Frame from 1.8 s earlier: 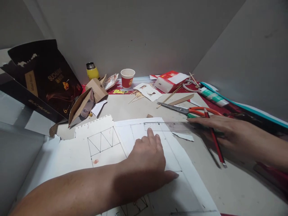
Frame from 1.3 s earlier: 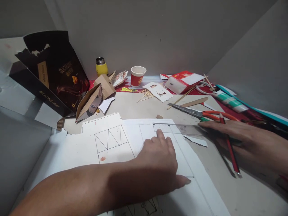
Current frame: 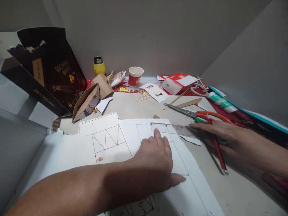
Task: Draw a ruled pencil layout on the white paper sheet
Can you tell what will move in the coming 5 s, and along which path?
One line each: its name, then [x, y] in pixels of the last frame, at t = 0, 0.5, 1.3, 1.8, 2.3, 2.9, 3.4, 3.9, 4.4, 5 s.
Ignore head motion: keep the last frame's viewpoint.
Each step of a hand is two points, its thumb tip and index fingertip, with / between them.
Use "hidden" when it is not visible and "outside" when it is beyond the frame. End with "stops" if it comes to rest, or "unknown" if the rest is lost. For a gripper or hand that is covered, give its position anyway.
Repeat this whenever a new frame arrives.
clear plastic ruler: [181, 130] [188, 127] [196, 123] [179, 139] [180, 143] [149, 138] [140, 155] [145, 154] [156, 159] [154, 153]
red pencil: [217, 145] [225, 142] [236, 148] [239, 185] [238, 198] [207, 158] [177, 148] [178, 148] [178, 147] [181, 147]
left hand: [184, 179]/[165, 138] [184, 178]/[166, 139] [174, 171]/[164, 144] [169, 182]/[167, 163] [171, 160]/[159, 166] [160, 114]/[150, 96] [157, 130]/[145, 115] [160, 129]/[143, 115] [159, 138]/[147, 120] [174, 205]/[163, 161]
right hand: [206, 135]/[187, 126] [211, 136]/[197, 124] [218, 138]/[206, 125] [208, 160]/[196, 140] [206, 174]/[200, 150] [184, 142]/[181, 123] [163, 143]/[162, 120] [164, 143]/[161, 120] stops

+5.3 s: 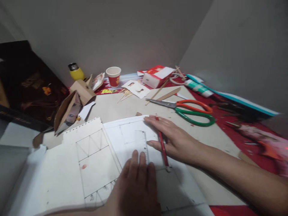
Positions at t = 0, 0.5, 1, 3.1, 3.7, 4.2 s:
clear plastic ruler: [142, 150] [161, 166] [158, 165] [162, 167] [161, 157] [143, 156]
red pencil: [162, 143] [174, 151] hidden [187, 147] [197, 140] [198, 137]
left hand: [163, 193]/[153, 164] [162, 189]/[163, 177] [150, 179]/[151, 181] [149, 185]/[150, 182] [154, 166]/[149, 164] [142, 147]/[131, 149]
right hand: [150, 140]/[144, 121] [154, 138]/[147, 129] unknown

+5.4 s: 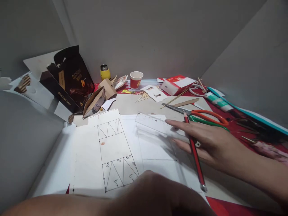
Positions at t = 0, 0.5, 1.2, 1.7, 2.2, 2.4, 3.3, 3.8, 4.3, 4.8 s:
clear plastic ruler: [166, 128] [183, 119] [173, 137] [164, 136] [161, 137] [161, 137] [165, 136] [161, 136] stops
red pencil: [194, 150] [215, 142] [206, 153] [194, 147] [189, 145] [189, 145] [197, 146] [191, 145] stops
right hand: [178, 137]/[169, 124] [192, 130]/[186, 115] [187, 143]/[177, 132] [178, 141]/[169, 134] [176, 141]/[166, 133] [175, 140]/[166, 133] [179, 140]/[171, 133] [174, 140]/[168, 132] stops

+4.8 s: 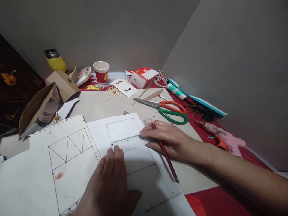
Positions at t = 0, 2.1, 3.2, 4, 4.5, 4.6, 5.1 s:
red pencil: [164, 150] [198, 136] [164, 120] [157, 119] stops
right hand: [148, 145]/[141, 138] [166, 122]/[142, 117] [131, 129]/[137, 131] [130, 133]/[135, 135] stops

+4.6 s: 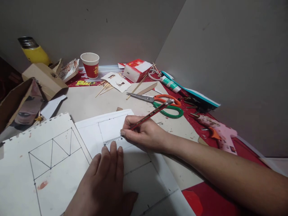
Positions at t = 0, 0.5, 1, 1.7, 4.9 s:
clear plastic ruler: [125, 143] [125, 143] [125, 143] [127, 145] [74, 174]
red pencil: [148, 116] [149, 115] [149, 116] [154, 115] [110, 176]
left hand: [132, 189]/[121, 151] [132, 189]/[121, 151] [132, 188]/[120, 151] [132, 185]/[124, 157] [115, 200]/[110, 188]
right hand: [123, 133]/[129, 135] [123, 132]/[129, 134] [123, 132]/[129, 134] [124, 131]/[129, 134] [104, 165]/[80, 168]

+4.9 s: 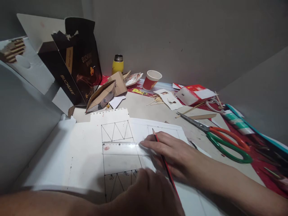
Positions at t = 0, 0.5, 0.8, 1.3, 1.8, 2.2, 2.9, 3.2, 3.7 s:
clear plastic ruler: [132, 149] [129, 143] [129, 143] [129, 143] [129, 143] [129, 143] [130, 143] stops
red pencil: [166, 165] [157, 150] stops
left hand: [167, 184]/[161, 174] [138, 168]/[130, 150] [135, 167]/[128, 148] [134, 169]/[126, 147] [137, 168]/[128, 148] [137, 168]/[127, 147] [137, 169]/[128, 148] [139, 174]/[132, 150] [139, 174]/[131, 148]
right hand: [157, 156]/[140, 147] [151, 142]/[135, 138] [149, 142]/[135, 138] [149, 142]/[134, 137] [149, 142]/[135, 138] [148, 142]/[135, 139] [149, 143]/[136, 140] [150, 141]/[134, 138] [150, 140]/[135, 141]

